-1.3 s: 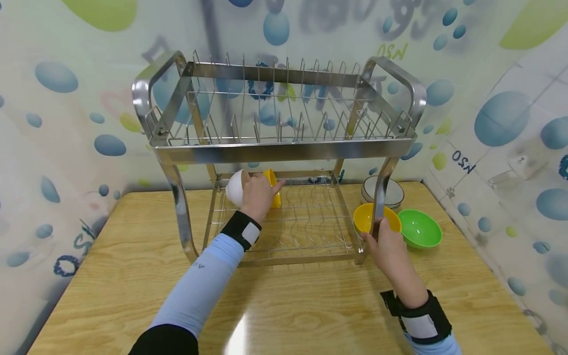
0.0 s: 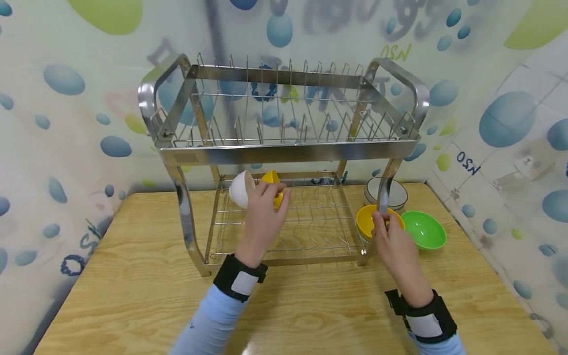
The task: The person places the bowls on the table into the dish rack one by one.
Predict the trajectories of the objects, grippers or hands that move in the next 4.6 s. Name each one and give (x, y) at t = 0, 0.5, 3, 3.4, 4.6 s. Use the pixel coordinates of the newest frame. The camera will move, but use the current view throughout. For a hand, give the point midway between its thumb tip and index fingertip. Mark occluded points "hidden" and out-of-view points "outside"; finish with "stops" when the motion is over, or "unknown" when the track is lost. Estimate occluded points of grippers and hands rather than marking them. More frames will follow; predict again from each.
left hand: (284, 191) (276, 210) (233, 218) (233, 216) (255, 212)
right hand: (373, 216) (407, 208) unknown

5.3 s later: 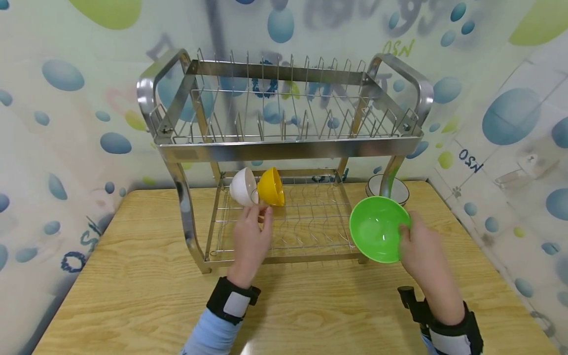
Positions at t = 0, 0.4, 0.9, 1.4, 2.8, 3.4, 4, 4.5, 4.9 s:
green plastic bowl: (380, 229) (357, 233) (332, 232) (314, 234) (294, 234) (284, 227) (280, 225) stops
left hand: (265, 210) (271, 212) (275, 215) (278, 216) (277, 216) (265, 209) (260, 208) stops
right hand: (400, 220) (375, 220) (350, 220) (331, 222) (310, 218) (346, 224) (373, 234) (364, 238) (365, 237)

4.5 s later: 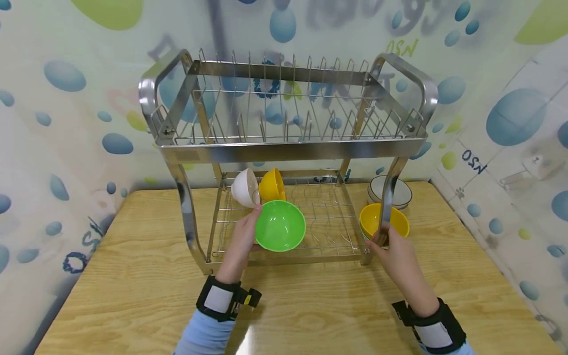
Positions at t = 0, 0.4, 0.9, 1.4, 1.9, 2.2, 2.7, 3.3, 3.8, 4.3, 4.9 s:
green plastic bowl: (280, 226) (280, 226) (281, 220) (285, 204) (294, 184) (301, 179) (303, 172) (304, 172) (306, 172) stops
left hand: (261, 211) (262, 210) (261, 205) (266, 190) (284, 172) (295, 169) (299, 168) (300, 171) (300, 172) (302, 175) (303, 177)

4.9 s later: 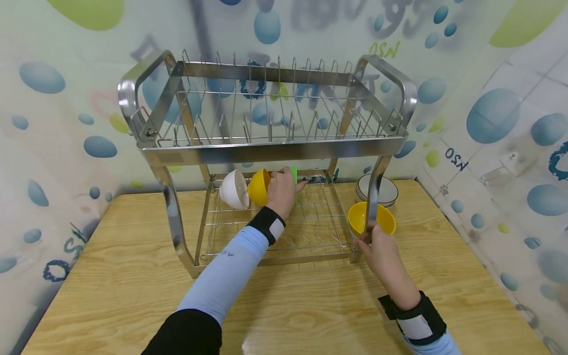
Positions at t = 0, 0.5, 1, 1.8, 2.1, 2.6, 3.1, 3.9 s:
green plastic bowl: (294, 177) (292, 183) (292, 182) (287, 187) stops
left hand: (291, 177) (290, 180) (292, 186) (293, 183) (295, 189) (295, 204) (285, 211) (265, 219)
right hand: (355, 237) (355, 237) (355, 237) (353, 237) (354, 229) (359, 222) (382, 213) (400, 218)

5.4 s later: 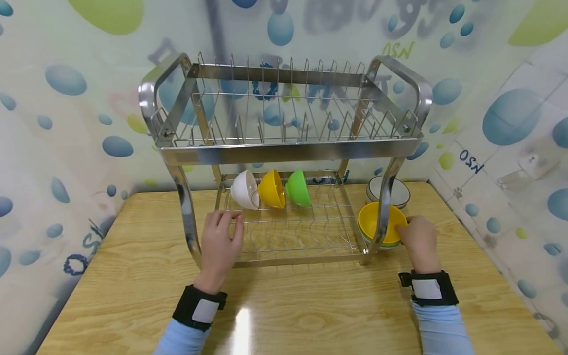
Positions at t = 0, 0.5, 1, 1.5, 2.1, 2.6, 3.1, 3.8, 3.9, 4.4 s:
yellow plastic bowl: (382, 222) (383, 222) (383, 222) (384, 221) (389, 218) (402, 212) (415, 212) (420, 213) (417, 214) (390, 222)
left hand: (236, 217) (234, 217) (235, 216) (238, 212) (239, 207) (241, 205) (247, 204) (259, 207) stops
right hand: (397, 227) (398, 222) (399, 214) (398, 208) (405, 203) (422, 201) (438, 204) (447, 207) (443, 207) (413, 209)

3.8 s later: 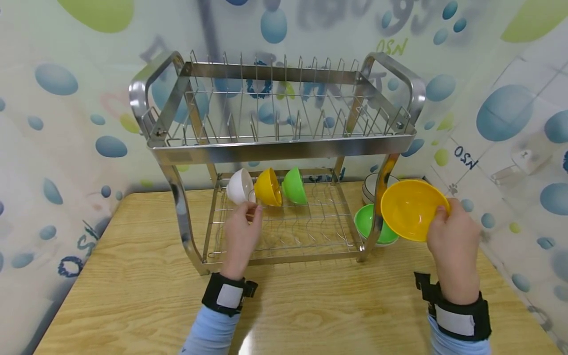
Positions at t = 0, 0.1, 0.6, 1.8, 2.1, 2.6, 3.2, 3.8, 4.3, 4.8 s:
yellow plastic bowl: (414, 210) (411, 211) (385, 219) (330, 233) (325, 234) (315, 234) (303, 231) (296, 230) (294, 229) (287, 226)
left hand: (255, 206) (256, 206) (258, 209) (270, 214) (272, 214) (275, 215) (279, 216) (278, 213) (275, 212) (267, 209)
right hand: (441, 203) (438, 204) (407, 206) (346, 218) (341, 220) (331, 219) (320, 216) (309, 214) (304, 214) (323, 214)

